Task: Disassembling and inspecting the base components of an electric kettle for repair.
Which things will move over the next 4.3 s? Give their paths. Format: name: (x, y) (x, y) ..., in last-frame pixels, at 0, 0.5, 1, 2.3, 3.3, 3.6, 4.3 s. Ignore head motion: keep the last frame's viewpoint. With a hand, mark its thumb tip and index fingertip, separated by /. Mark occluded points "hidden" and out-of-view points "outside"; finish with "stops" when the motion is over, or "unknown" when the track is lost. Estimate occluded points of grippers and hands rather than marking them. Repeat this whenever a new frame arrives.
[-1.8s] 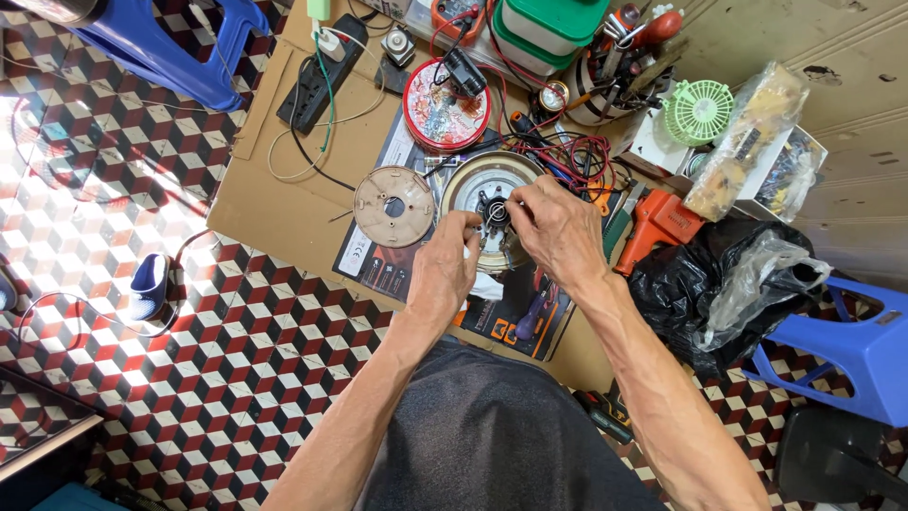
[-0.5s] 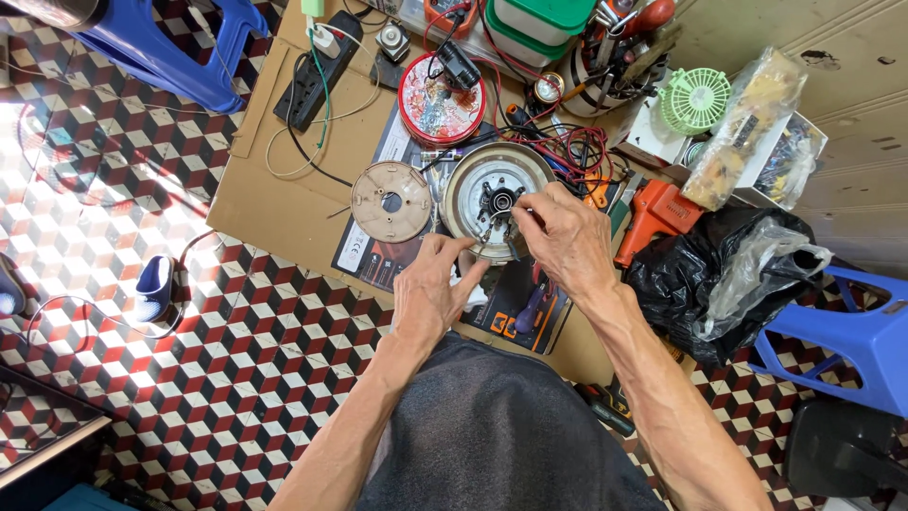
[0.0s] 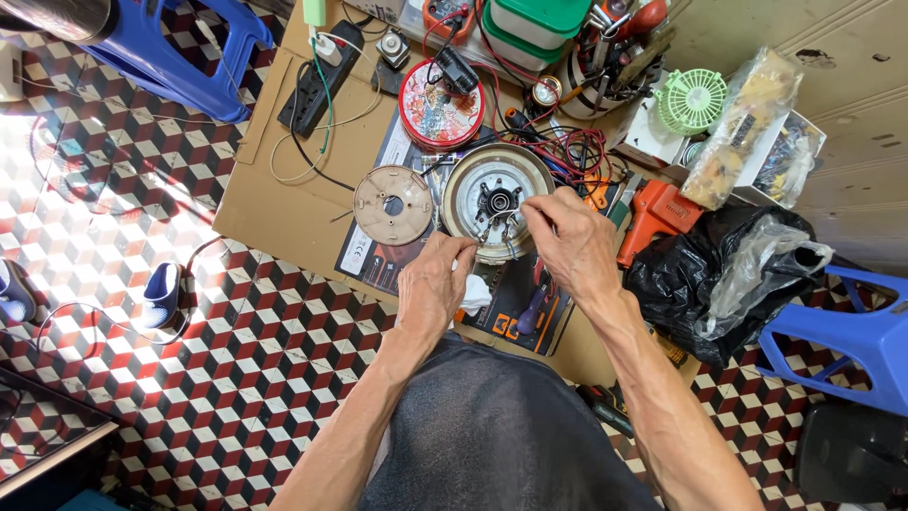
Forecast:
steel electric kettle body with exposed base: (498, 200) (501, 202) (498, 200) (463, 196) stops
left hand: (472, 253)/(470, 243) (478, 239)/(474, 227) (487, 224)/(476, 230) (452, 222)/(453, 224) (463, 236)/(459, 229) stops
right hand: (527, 212)/(528, 207) (535, 236)/(536, 234) (543, 222)/(553, 240) (510, 208)/(522, 220) (508, 223)/(515, 244) (501, 237)/(502, 266) (498, 233)/(500, 261)

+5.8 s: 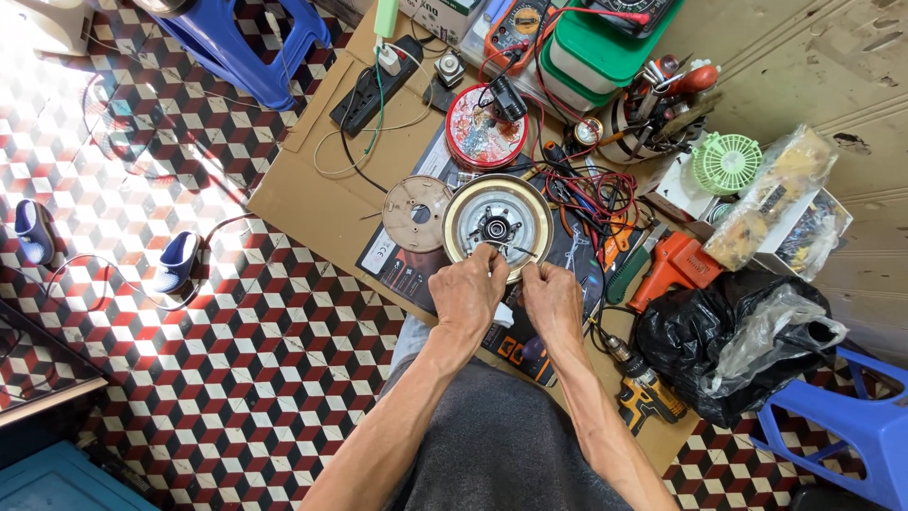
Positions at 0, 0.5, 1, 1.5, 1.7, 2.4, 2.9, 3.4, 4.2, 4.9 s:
left hand: (498, 258)/(489, 260) (501, 262)/(491, 272) (509, 258)/(503, 261) (504, 276)/(498, 268) (505, 279)/(502, 266) (480, 273)/(466, 231) (480, 268)/(470, 241) (481, 262)/(479, 250) (478, 251)/(475, 229) (480, 247)/(477, 236)
right hand: (530, 265)/(524, 291) (527, 270)/(522, 299) (530, 276)/(522, 304) (525, 281)/(547, 259) (520, 270)/(527, 257) (517, 261)/(525, 264) (511, 265)/(520, 261) (511, 275)/(514, 263) (550, 283)/(548, 273) (550, 261)/(558, 258)

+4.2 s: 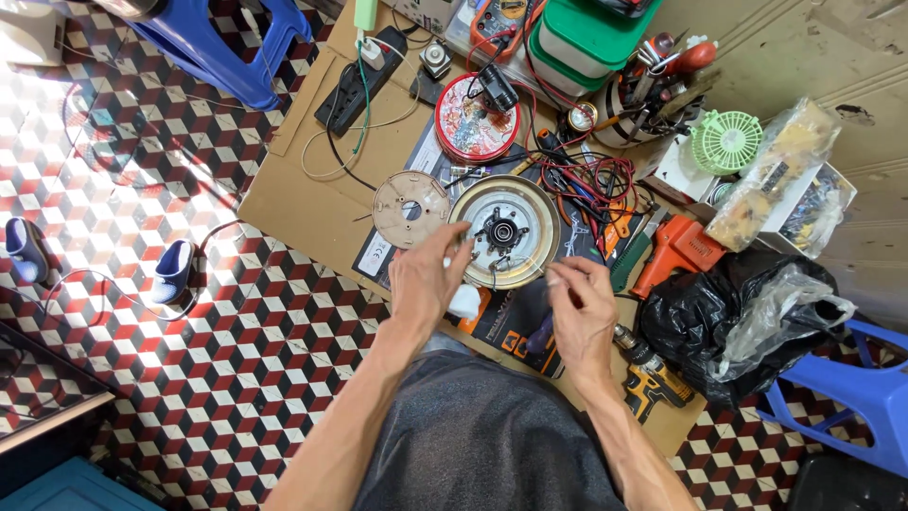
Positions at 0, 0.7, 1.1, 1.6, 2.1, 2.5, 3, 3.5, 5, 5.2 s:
steel electric kettle body with exposed base: (504, 231) (502, 232) (500, 233) (494, 230) (485, 233) stops
white tissue: (464, 301) (464, 301) (464, 301) (464, 301) (464, 301) (443, 325) (429, 327) (374, 317) (401, 151) (333, 136)
left hand: (472, 248)/(467, 225) (473, 243)/(470, 233) (468, 243)/(466, 234) (460, 241)/(461, 232) (425, 273)/(423, 263) (428, 321)/(430, 278) (400, 318)/(431, 279) (402, 317)/(421, 297) (403, 157)/(415, 147) (347, 146)/(348, 136)
right hand: (547, 277)/(545, 266) (546, 253)/(554, 249) (546, 252)/(556, 236) (542, 249)/(553, 231) (559, 267)/(572, 251) (484, 330)/(479, 298) (474, 319)/(474, 306) (460, 357)/(466, 339) (494, 265)/(509, 264) (490, 290)/(493, 289)

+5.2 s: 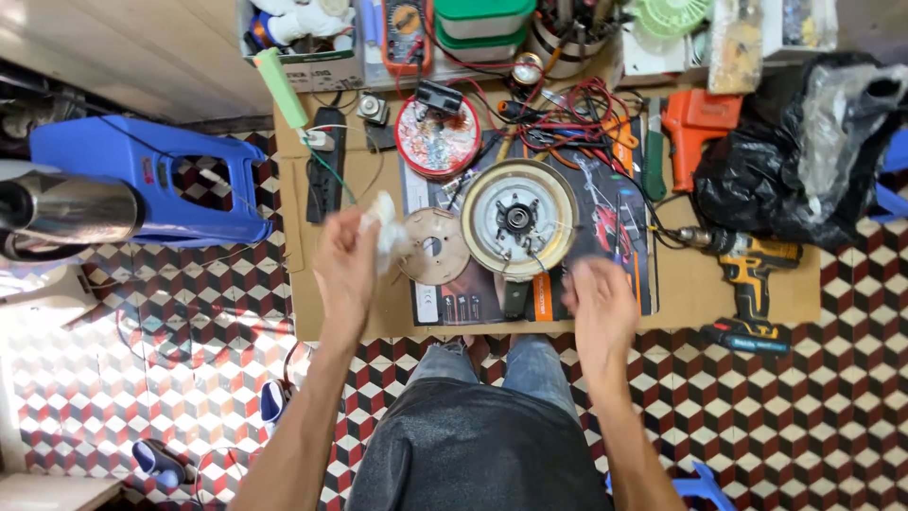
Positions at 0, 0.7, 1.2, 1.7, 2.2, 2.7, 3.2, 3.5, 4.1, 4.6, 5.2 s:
round beige plastic base cover: (431, 246) (431, 246) (431, 246) (431, 246) (431, 246) (431, 246) (431, 246) (452, 257) (428, 257) (407, 278) (414, 277)
white tissue: (386, 231) (423, 325) (449, 333) (458, 325) (461, 338) (486, 330) (496, 347) (531, 356) (493, 346) (384, 309) (406, 293)
left hand: (382, 230)/(376, 222) (395, 322)/(404, 301) (416, 328)/(424, 310) (431, 316)/(439, 300) (446, 322)/(452, 310) (468, 333)/(471, 323) (416, 311)/(417, 293) (425, 278)/(413, 277) (398, 280)/(393, 268) (405, 332)/(402, 294) (412, 327)/(403, 285)
right hand: (575, 274)/(574, 270) (484, 319)/(471, 304) (459, 338)/(464, 297) (459, 363)/(476, 305) (467, 352)/(463, 299) (478, 347)/(480, 311) (498, 363)/(495, 339) (535, 376)/(533, 350) (491, 363)/(494, 333) (388, 318)/(383, 303) (418, 314)/(405, 303)

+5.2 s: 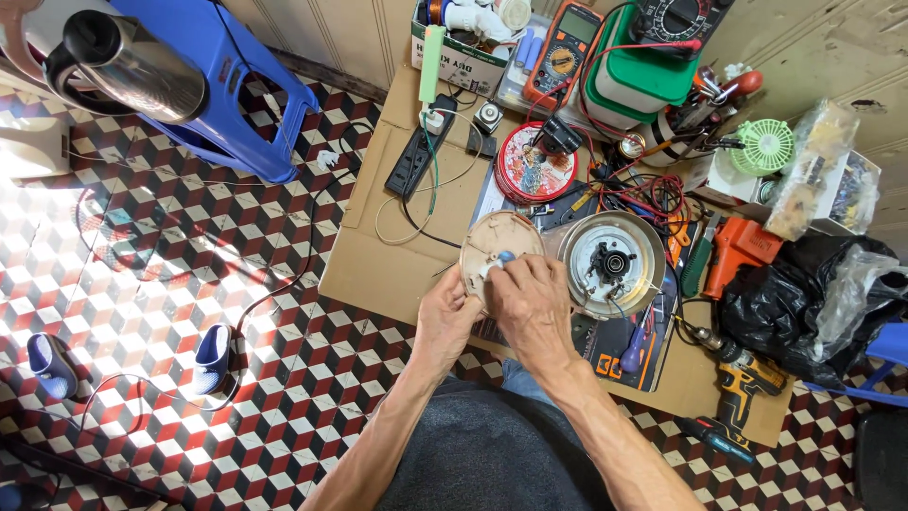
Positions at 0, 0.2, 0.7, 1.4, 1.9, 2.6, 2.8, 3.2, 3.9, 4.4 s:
round beige plastic base cover: (502, 255) (502, 254) (497, 246) (477, 233) (478, 241) (497, 234) (504, 249) (524, 252) (516, 258) (519, 249)
white tissue: (491, 267) (503, 263) (480, 256) (485, 257) (468, 250) (493, 237) (491, 250) (484, 254) (471, 262) (495, 267)
left hand: (483, 299)/(486, 259) (474, 293)/(473, 254) (487, 297)/(474, 258) (466, 278)/(469, 229) (429, 242)/(469, 227) (458, 244)/(484, 217) (437, 227)/(486, 211) (467, 239)/(505, 234) (468, 241)/(494, 243) (457, 241)/(487, 226)
right hand: (501, 289)/(497, 274) (506, 279)/(509, 265) (483, 266)/(491, 261) (490, 269)/(493, 259) (472, 265)/(478, 253) (497, 247)/(507, 240) (499, 264)/(504, 253) (490, 261)/(494, 252) (479, 268)/(481, 257) (494, 261)/(504, 255)

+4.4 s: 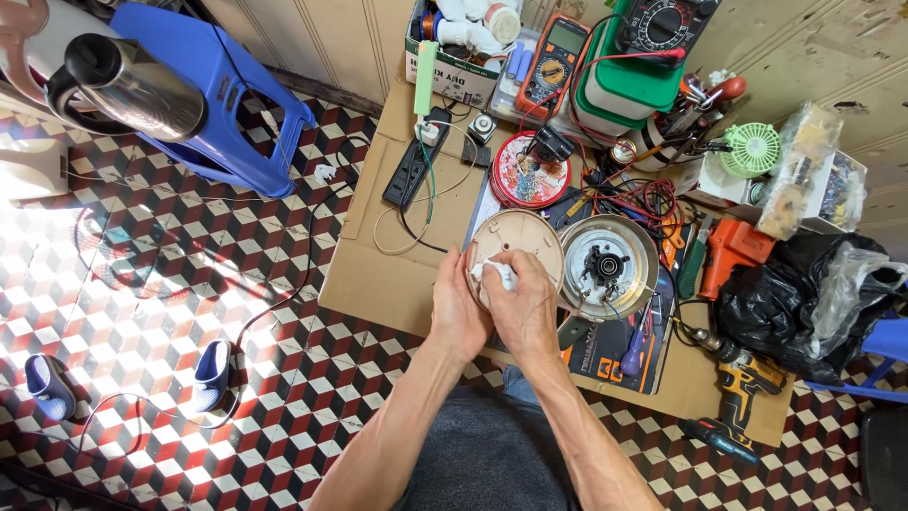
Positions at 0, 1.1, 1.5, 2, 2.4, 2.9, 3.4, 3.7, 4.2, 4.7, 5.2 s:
round beige plastic base cover: (515, 257) (492, 257) (488, 254) (480, 259) (493, 255) (507, 261) (517, 262) (498, 260) (492, 277) (491, 281) (467, 277)
white tissue: (492, 275) (504, 271) (498, 280) (497, 303) (507, 303) (519, 275) (490, 261) (484, 270) (506, 245) (522, 249) (522, 296)
left hand: (454, 250)/(483, 236) (475, 245)/(487, 220) (479, 244)/(488, 219) (473, 252)/(478, 227) (451, 236)/(476, 219) (451, 247)/(485, 233) (463, 252)/(495, 247) (449, 253)/(476, 230) (449, 258)/(485, 257) (445, 261)/(482, 262) (422, 266)/(447, 263)
right hand: (491, 269)/(500, 263) (490, 254)/(495, 261) (486, 266)/(491, 270) (484, 276)/(488, 281) (499, 279)/(499, 280) (511, 261)/(524, 254) (484, 261)/(493, 256) (486, 262)/(496, 259) (495, 238)/(505, 232) (513, 240)/(523, 241) (535, 273)/(530, 261)

